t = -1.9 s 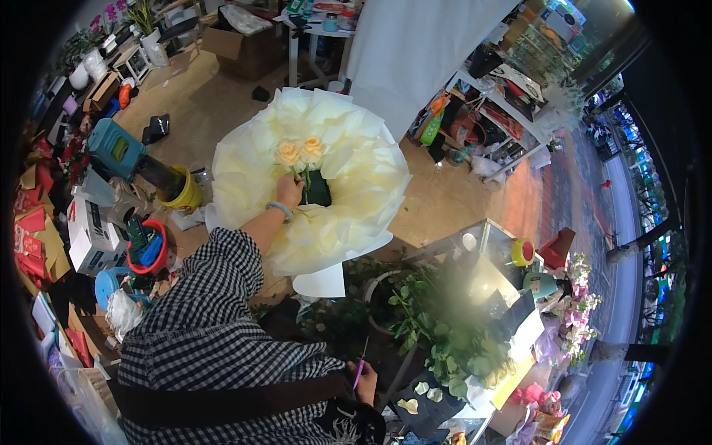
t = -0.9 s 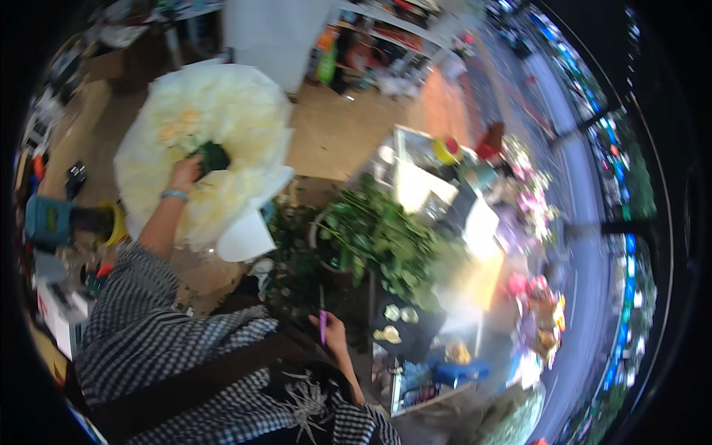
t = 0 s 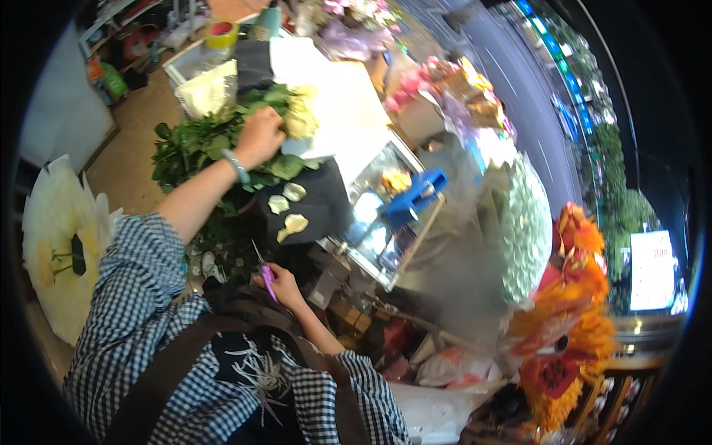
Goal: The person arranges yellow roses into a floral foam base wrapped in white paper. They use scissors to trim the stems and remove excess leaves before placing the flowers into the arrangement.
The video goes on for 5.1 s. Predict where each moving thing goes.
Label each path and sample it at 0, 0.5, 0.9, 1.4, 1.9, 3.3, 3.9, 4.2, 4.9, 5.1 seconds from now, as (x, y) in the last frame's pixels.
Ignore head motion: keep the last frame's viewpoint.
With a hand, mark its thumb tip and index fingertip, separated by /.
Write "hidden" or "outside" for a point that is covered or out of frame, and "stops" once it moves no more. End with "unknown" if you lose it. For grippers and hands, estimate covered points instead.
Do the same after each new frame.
purple-handled scissors: (266, 273) (319, 203) (315, 202) (311, 202) (310, 203) (304, 215) (302, 221) (299, 213) (313, 222) (307, 218)
yellow rose: (299, 123) (293, 177) (278, 179) (265, 185) (272, 188) (284, 184) (278, 187) (278, 188) (275, 180) (283, 189)
left hand: (279, 134)/(278, 126) (264, 192)/(267, 178) (263, 202)/(265, 190) (259, 208)/(267, 197) (262, 210)/(271, 200) (261, 201)/(257, 190) (264, 207)/(253, 199) (258, 209)/(250, 204) (263, 206)/(256, 197) (265, 211)/(262, 196)
right hand: (256, 278)/(264, 266) (285, 203)/(316, 170) (277, 208)/(306, 170) (275, 219)/(297, 176) (277, 217)/(296, 179) (279, 207)/(303, 194) (267, 215)/(297, 200) (269, 207)/(295, 195) (285, 217)/(308, 196) (281, 214)/(304, 193)

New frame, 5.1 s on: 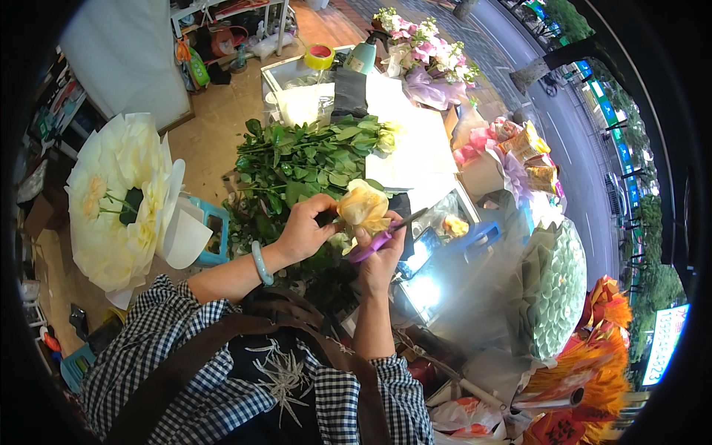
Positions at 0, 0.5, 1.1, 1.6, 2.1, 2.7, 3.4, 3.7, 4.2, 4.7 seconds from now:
purple-handled scissors: (380, 238) (379, 235) (379, 253) (380, 239) (370, 232) (390, 253) (402, 337) (401, 359) (398, 359) (358, 275)
yellow rose: (363, 207) (358, 198) (349, 191) (359, 200) (359, 202) (360, 236) (345, 403) (343, 410) (345, 414) (346, 322)
left hand: (339, 224)/(340, 209) (341, 221)/(340, 210) (338, 214)/(333, 203) (343, 226)/(349, 211) (341, 220)/(337, 208) (346, 243)/(346, 227) (347, 358)/(351, 364) (346, 367)/(352, 369) (340, 363)/(339, 367) (342, 309)/(338, 291)
right hand: (358, 229)/(382, 215) (358, 220)/(380, 213) (348, 246)/(367, 227) (356, 222)/(380, 214) (345, 221)/(373, 213) (366, 243)/(387, 224) (360, 345)/(395, 305) (367, 367)/(388, 334) (352, 363)/(360, 325) (318, 282)/(342, 252)

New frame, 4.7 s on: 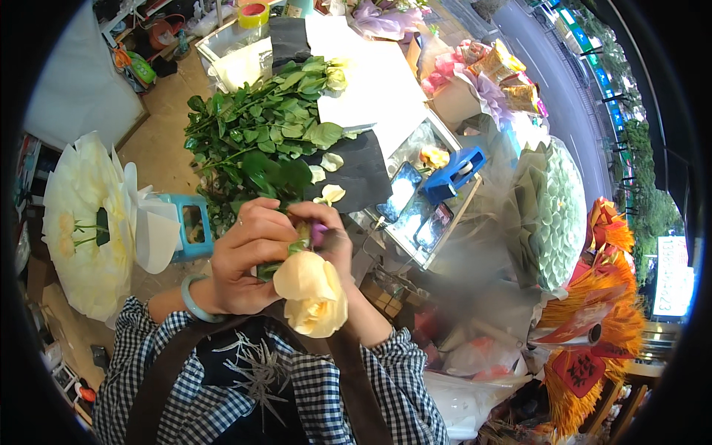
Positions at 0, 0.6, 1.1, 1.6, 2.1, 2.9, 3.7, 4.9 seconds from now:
purple-handled scissors: (319, 233) (289, 206) (284, 211) (280, 216) (290, 199) (306, 216) (283, 217) (277, 231)
yellow rose: (310, 293) (293, 251) (277, 226) (267, 190) (253, 157) (174, 112) (154, 133) (86, 229)
left hand: (303, 278)/(292, 258) (285, 249)/(280, 225) (269, 236)/(259, 207) (270, 207)/(260, 173) (264, 183)/(255, 150) (232, 162)/(233, 157) (221, 159)/(227, 157) (101, 230)/(102, 232)
right hand: (277, 250)/(295, 209) (263, 220)/(278, 194) (275, 220)/(281, 195) (262, 213)/(278, 178) (278, 203)/(283, 178) (285, 215)/(291, 193) (271, 219)/(266, 220) (263, 238)/(266, 233)

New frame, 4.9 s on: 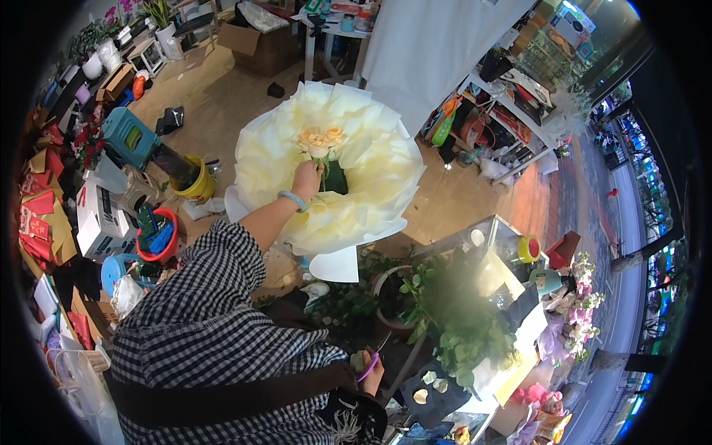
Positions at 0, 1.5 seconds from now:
left hand: (322, 168)/(320, 169) (316, 178)/(312, 182)

